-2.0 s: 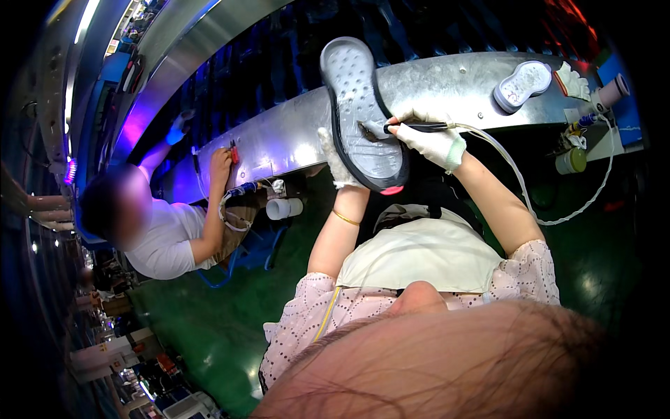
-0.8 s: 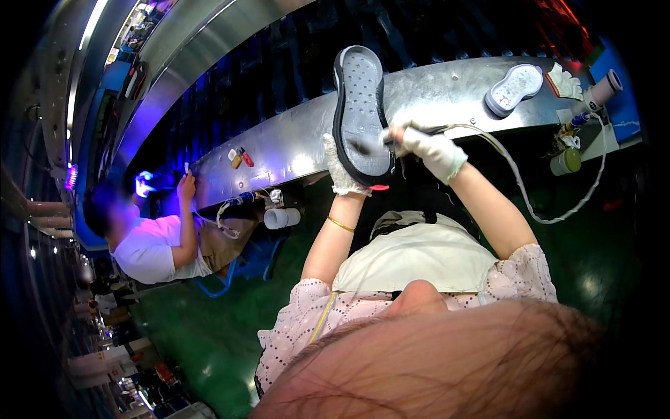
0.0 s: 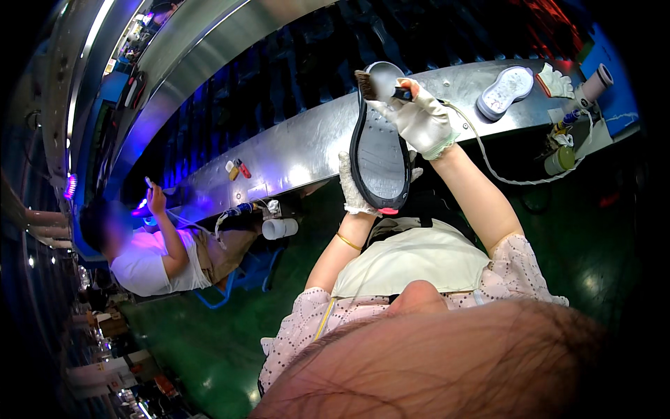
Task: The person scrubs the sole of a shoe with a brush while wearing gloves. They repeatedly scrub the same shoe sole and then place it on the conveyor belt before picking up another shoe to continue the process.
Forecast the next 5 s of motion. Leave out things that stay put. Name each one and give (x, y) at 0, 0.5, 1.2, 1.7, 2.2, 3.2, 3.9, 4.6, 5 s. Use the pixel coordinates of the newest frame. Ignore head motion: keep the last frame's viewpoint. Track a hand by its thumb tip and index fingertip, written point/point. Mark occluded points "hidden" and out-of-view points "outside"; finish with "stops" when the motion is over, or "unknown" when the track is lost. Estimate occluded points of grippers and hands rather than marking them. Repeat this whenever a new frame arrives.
grey shoe sole with black rim and red toe: (380, 141) (374, 133) (338, 113) (332, 104) (332, 102) (352, 102) (381, 135) (380, 122) (364, 110)
black-handled brush with feed tube: (398, 92) (404, 79) (375, 162) (370, 174) (377, 176) (379, 154) (384, 158) (389, 145) (386, 142)
left hand: (340, 150)/(384, 129) (332, 151)/(374, 126) (303, 147)/(337, 114) (297, 145)/(331, 108) (296, 143)/(333, 105) (308, 124)/(332, 107) (346, 116)/(361, 118) (333, 113)/(360, 114) (319, 127)/(348, 112)
right hand: (419, 90)/(407, 85) (426, 82)/(418, 76) (372, 167)/(372, 162) (371, 174)/(372, 172) (372, 180)/(369, 175) (379, 161)/(375, 154) (381, 176)/(375, 172) (382, 145)/(380, 139) (384, 135)/(380, 139)

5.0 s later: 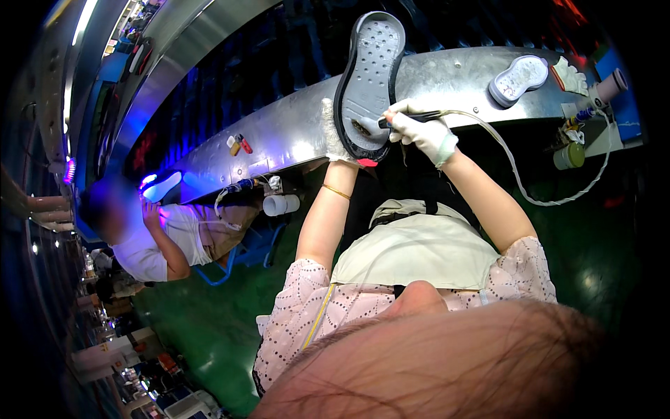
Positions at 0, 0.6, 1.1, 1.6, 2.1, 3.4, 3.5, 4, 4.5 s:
grey shoe sole with black rim and red toe: (370, 88) (370, 92) (363, 89) (360, 101) (355, 101) (355, 95) (356, 96) (345, 91) outside
black-handled brush with feed tube: (392, 122) (380, 126) (381, 153) (395, 123) (417, 118) (372, 124) (377, 140) (416, 96) (479, 79)
left hand: (321, 103)/(352, 89) (328, 110)/(361, 94) (318, 109)/(356, 90) (319, 122)/(358, 99) (315, 121)/(349, 98) (310, 120)/(354, 99) (309, 120)/(349, 99) (295, 124)/(336, 92) outside
right hand: (389, 114)/(385, 118) (366, 125)/(368, 125) (379, 152)/(377, 152) (395, 130)/(389, 121) (418, 125)/(409, 121) (357, 121)/(366, 126) (365, 131)/(372, 138) (423, 90)/(414, 88) (486, 72)/(479, 69)

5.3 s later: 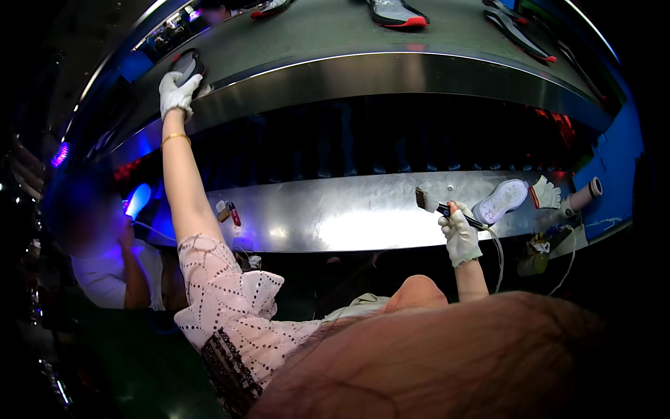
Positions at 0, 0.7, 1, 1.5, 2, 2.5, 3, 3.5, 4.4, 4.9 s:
grey shoe sole with black rim and red toe: (186, 69) (260, 99) (294, 179) (343, 263) (339, 258) (337, 260) (359, 264) (357, 267) (349, 262) (348, 243)
black-handled brush with feed tube: (448, 211) (452, 216) (449, 221) (377, 220) (374, 264) (377, 270) (366, 214) (351, 247) (377, 260) (381, 252)
left hand: (199, 79)/(183, 77) (270, 99)/(262, 95) (289, 147)/(297, 144) (298, 236)/(347, 211) (296, 234)/(329, 214) (293, 235)/(325, 213) (316, 244)/(349, 220) (316, 238)/(343, 217) (303, 234)/(336, 219) (315, 240)/(353, 223)
right hand: (454, 205)/(450, 205) (456, 212)/(453, 208) (450, 226)/(453, 215) (374, 223)/(377, 213) (375, 270)/(370, 266) (379, 275)/(376, 270) (358, 215)/(363, 205) (348, 250)/(345, 239) (373, 264)/(375, 257) (375, 254)/(378, 249)

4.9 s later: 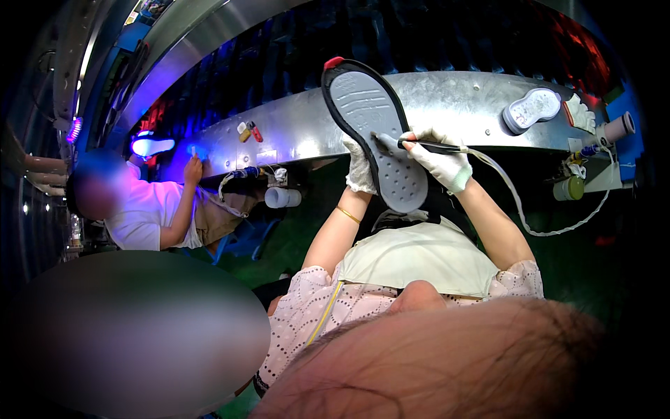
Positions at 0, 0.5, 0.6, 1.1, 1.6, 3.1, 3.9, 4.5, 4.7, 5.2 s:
grey shoe sole with black rim and red toe: (375, 134) (336, 108) (330, 109) (331, 104) (337, 109) (329, 90) (372, 93) (370, 100) (369, 97) (355, 88)
black-handled brush with feed tube: (412, 145) (392, 154) (400, 143) (386, 144) (395, 136) (413, 138) (409, 134) (414, 123) (413, 111) (412, 123)
left hand: (342, 138)/(381, 121) (308, 135)/(355, 85) (307, 133)/(349, 84) (308, 129)/(350, 85) (312, 131)/(355, 90) (297, 115)/(357, 68) (362, 71)/(379, 78) (361, 76)/(378, 86) (357, 76)/(375, 84) (336, 69)/(360, 73)
right hand: (405, 146)/(408, 142) (389, 156)/(389, 148) (396, 146)/(395, 141) (383, 143)/(384, 137) (386, 138)/(388, 134) (411, 139)/(409, 136) (408, 145)/(405, 139) (410, 131)/(409, 126) (418, 123)/(417, 118) (406, 133)/(407, 131)

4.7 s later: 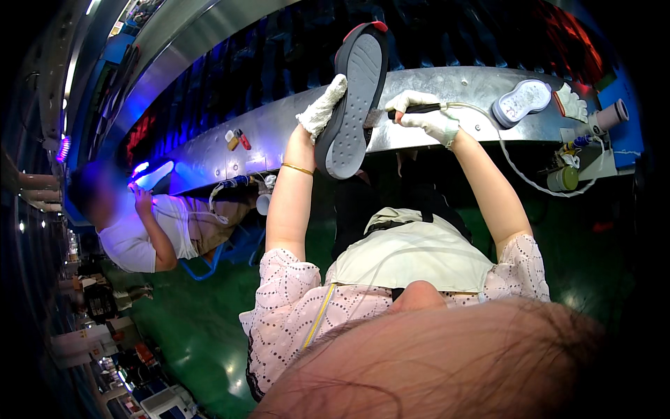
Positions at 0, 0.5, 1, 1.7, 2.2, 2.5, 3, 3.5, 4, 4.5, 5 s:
grey shoe sole with black rim and red toe: (354, 101) (339, 92) (331, 83) (294, 95) (308, 104) (314, 105) (320, 108) (311, 116) (365, 152) (381, 143) (361, 132)
black-handled brush with feed tube: (400, 112) (399, 126) (383, 127) (382, 127) (371, 158) (366, 152) (370, 126) (392, 101) (398, 116) (396, 115) (382, 153)
left hand: (340, 79)/(360, 87) (318, 75)/(344, 76) (307, 84)/(334, 75) (266, 120)/(318, 66) (280, 124)/(327, 78) (284, 125)/(333, 81) (295, 124)/(339, 86) (325, 111)/(305, 93) (338, 132)/(368, 123) (345, 124)/(377, 112) (327, 124)/(356, 108)
right hand: (405, 124)/(404, 120) (394, 136)/(395, 134) (381, 137)/(383, 135) (374, 130)/(373, 127) (361, 157)/(362, 152) (357, 152)/(358, 146) (359, 133)/(360, 131) (389, 102)/(387, 95) (390, 116)/(393, 112) (387, 121)/(386, 112) (380, 155)/(375, 142)

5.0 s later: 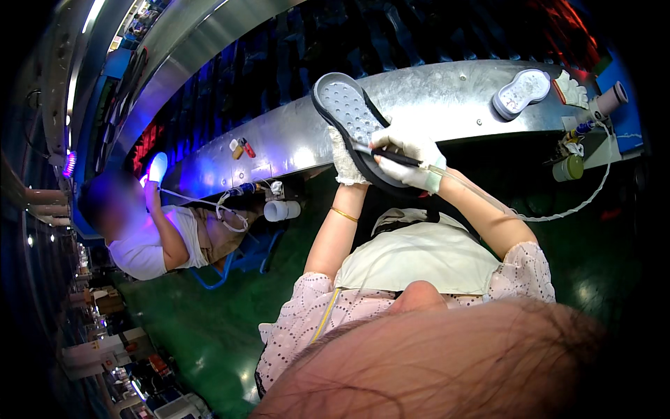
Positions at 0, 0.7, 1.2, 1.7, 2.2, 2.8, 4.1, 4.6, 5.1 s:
grey shoe sole with black rim and red toe: (362, 134) (367, 123) (364, 110) (349, 103) (386, 128) (369, 111) (344, 90) (349, 86) (370, 93)
black-handled brush with feed tube: (383, 154) (400, 126) (382, 140) (380, 163) (374, 87) (392, 117) (390, 150) (388, 149) (383, 154)
left hand: (328, 128)/(356, 110) (320, 147)/(356, 118) (328, 139)/(357, 115) (316, 134)/(350, 106) (346, 138)/(381, 118) (329, 137)/(360, 110) (304, 126)/(340, 94) (306, 117)/(333, 95) (322, 99)/(354, 92)
right hand: (382, 156)/(376, 143) (393, 127)/(394, 123) (379, 142)/(380, 136) (376, 161)/(379, 159) (404, 80)/(395, 75) (387, 126)/(387, 118) (385, 152)/(386, 151) (386, 151)/(385, 147) (382, 164)/(380, 159)

